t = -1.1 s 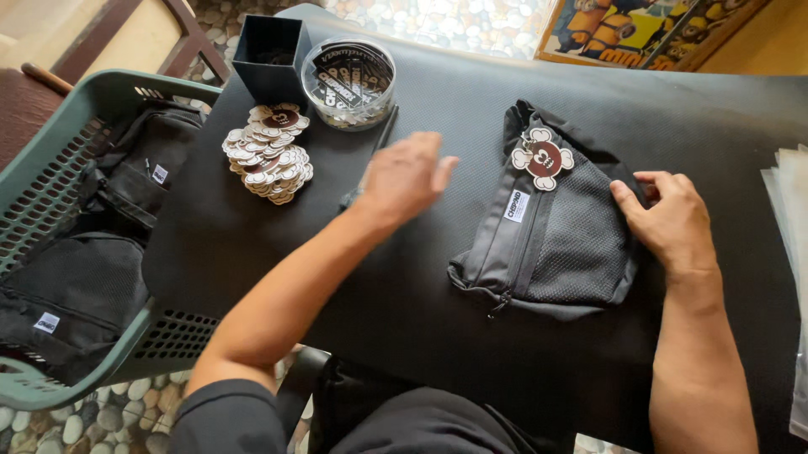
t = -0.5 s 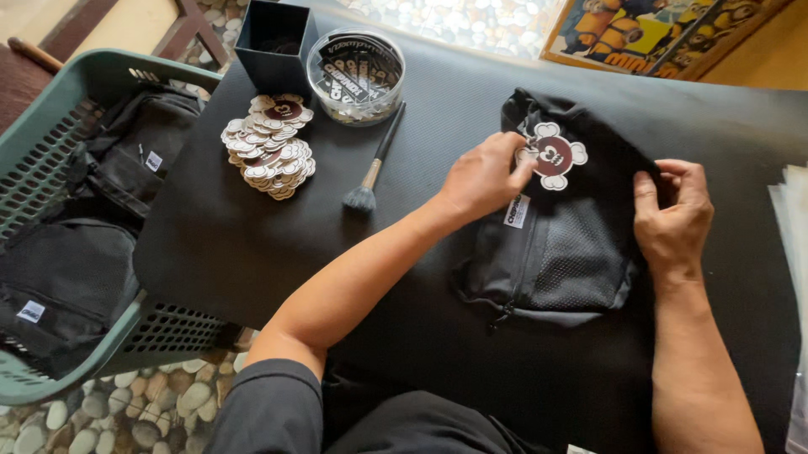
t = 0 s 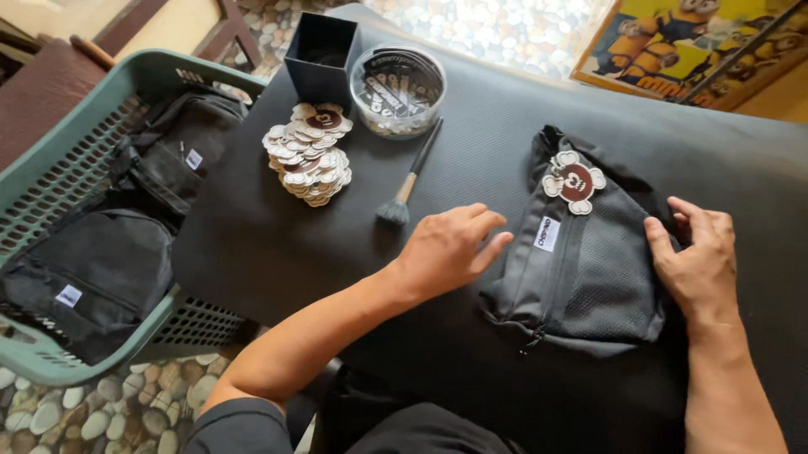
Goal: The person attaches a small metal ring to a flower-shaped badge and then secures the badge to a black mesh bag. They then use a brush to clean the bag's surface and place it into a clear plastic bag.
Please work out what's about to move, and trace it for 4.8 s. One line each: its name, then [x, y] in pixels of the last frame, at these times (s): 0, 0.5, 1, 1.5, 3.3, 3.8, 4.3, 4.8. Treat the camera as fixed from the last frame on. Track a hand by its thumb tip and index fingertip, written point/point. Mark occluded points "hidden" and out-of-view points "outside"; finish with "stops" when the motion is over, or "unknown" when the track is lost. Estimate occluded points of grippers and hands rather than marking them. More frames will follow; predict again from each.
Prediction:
clear plastic zip bag: hidden hidden hidden hidden outside outside [792, 232] [641, 163]
left hand: [507, 236]/[500, 223] [484, 269]/[475, 258] [484, 272]/[473, 261] [485, 274]/[476, 258] [544, 197]/[527, 203] [520, 178]/[513, 187] [578, 180]/[571, 189] [630, 207]/[604, 211]
right hand: [654, 221]/[673, 197] [649, 224]/[661, 197] [578, 177]/[604, 140] [666, 188]/[673, 178] outside unknown

